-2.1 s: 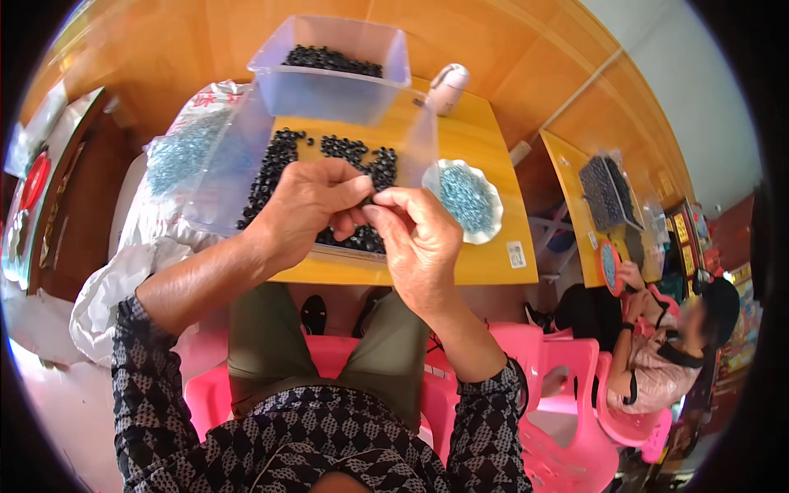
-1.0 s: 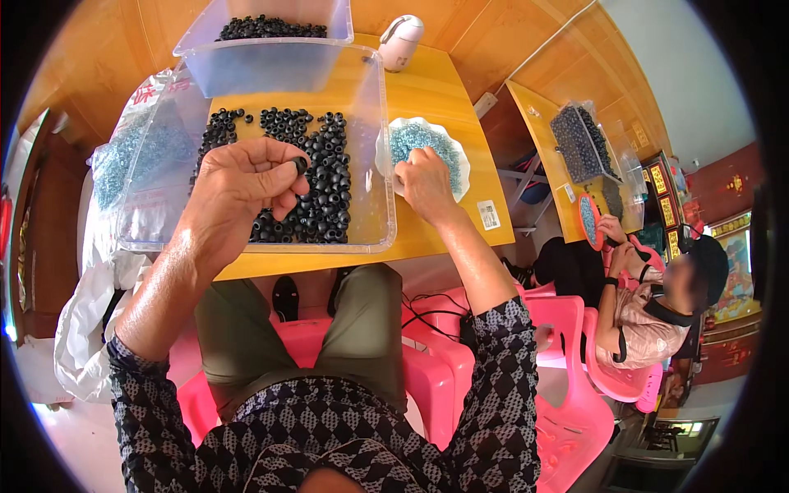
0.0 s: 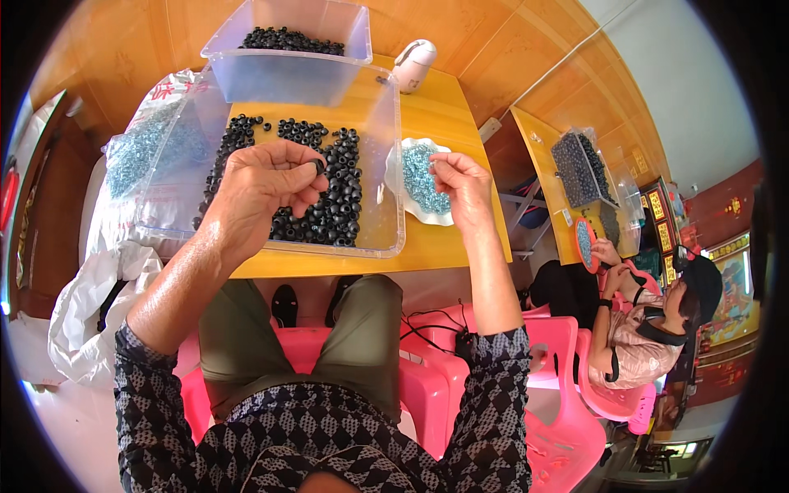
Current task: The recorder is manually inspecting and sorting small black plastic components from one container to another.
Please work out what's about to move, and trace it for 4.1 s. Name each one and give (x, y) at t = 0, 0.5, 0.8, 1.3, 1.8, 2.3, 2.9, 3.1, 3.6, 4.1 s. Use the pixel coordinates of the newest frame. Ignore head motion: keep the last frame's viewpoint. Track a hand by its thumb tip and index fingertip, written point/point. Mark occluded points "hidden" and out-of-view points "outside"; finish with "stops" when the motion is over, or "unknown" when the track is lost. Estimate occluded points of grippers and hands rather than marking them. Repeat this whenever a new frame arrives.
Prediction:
small black plastic cap: (318, 166) hidden hidden hidden hidden (253, 184) hidden hidden hidden hidden
small bluish metal springs: (432, 164) (328, 153) (318, 162) (310, 168) (302, 169) (303, 166) (302, 169) (305, 165) stops
left hand: (313, 164)/(316, 164) (314, 152)/(313, 159) (309, 167)/(311, 166) (301, 177)/(301, 174) (288, 165)/(288, 169) (284, 154)/(284, 177) (302, 159)/(295, 180) (299, 156)/(296, 175) (293, 153)/(290, 171) (293, 160)/(285, 163)
right hand: (435, 163)/(432, 159) (342, 153)/(340, 146) (323, 163)/(322, 156) (315, 161)/(315, 170) (308, 179)/(310, 168) (313, 173)/(313, 163) (303, 183)/(306, 167) (308, 178)/(309, 164) (306, 164)/(308, 161) (317, 151)/(310, 166)

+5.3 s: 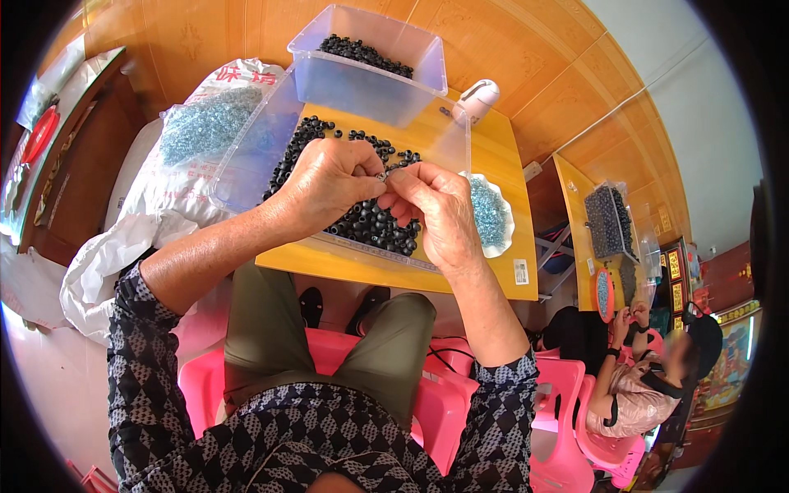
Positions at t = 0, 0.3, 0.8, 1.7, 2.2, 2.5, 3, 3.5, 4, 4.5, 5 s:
left hand: (376, 186)/(371, 179) (380, 184)/(377, 177) (381, 178)/(389, 170) (382, 183)/(380, 170) (374, 195)/(380, 183) (372, 192)/(376, 178) (378, 183)/(381, 177) (380, 179)/(378, 179) (374, 186)/(371, 185) (380, 177)/(367, 192) (379, 180)/(368, 194)
right hand: (399, 170)/(389, 187) (393, 172)/(385, 185) (399, 174)/(391, 180) (385, 186)/(389, 181) (384, 193)/(389, 188) (389, 190)/(392, 187) (391, 182)/(390, 186) (389, 184)/(388, 190) (382, 193)/(386, 192) (377, 196)/(381, 181) (384, 192)/(387, 178)

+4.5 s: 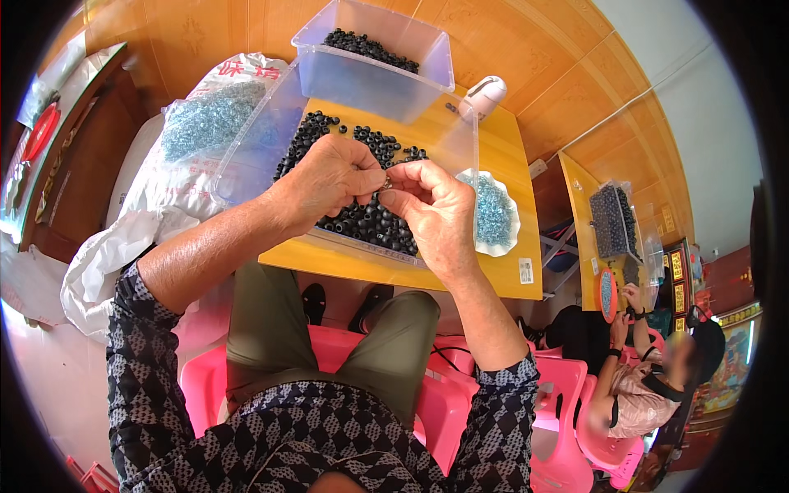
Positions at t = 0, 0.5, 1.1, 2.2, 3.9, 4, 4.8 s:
left hand: (388, 176)/(375, 190) (387, 179)/(376, 192) (384, 172)/(368, 195) (385, 182)/(382, 185) (384, 166)/(378, 189) (385, 166)/(378, 188) (375, 194)/(372, 190)
right hand: (385, 194)/(389, 179) (392, 191)/(396, 177) (396, 190)/(399, 176) (394, 187)/(393, 192) (384, 190)/(388, 170) (384, 190)/(389, 171) (394, 181)/(387, 188)

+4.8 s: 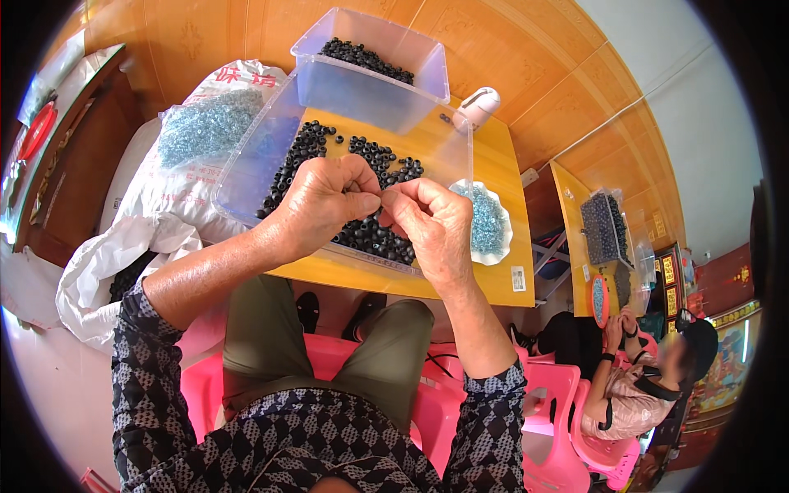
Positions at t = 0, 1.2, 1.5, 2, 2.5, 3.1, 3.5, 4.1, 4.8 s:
left hand: (373, 206)/(369, 201) (373, 205)/(365, 194) (374, 204)/(366, 198) (375, 211)/(366, 199) (375, 206)/(371, 194) (371, 203)/(373, 185) (369, 204)/(372, 181) (363, 193)/(366, 188) (362, 189)/(370, 181)
right hand: (391, 192)/(384, 200) (386, 187)/(381, 202) (385, 191)/(378, 201) (386, 189)/(379, 206) (390, 186)/(380, 212) (382, 191)/(375, 204) (379, 200)/(376, 205) (379, 200)/(375, 199) (372, 202)/(373, 192)

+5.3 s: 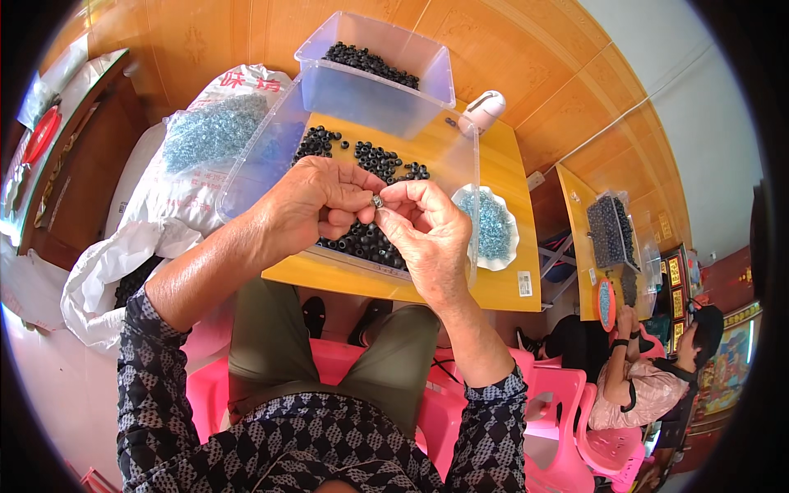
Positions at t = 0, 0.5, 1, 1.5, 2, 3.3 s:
left hand: (366, 198)/(376, 191) (372, 200)/(382, 193) (384, 206)/(386, 183) (381, 204)/(380, 186) (374, 203)/(376, 188) (383, 202)/(384, 181)
right hand: (380, 212)/(385, 197) (385, 221)/(388, 202) (397, 216)/(389, 200) (389, 214)/(384, 198) (386, 215)/(385, 203) (395, 208)/(389, 205)

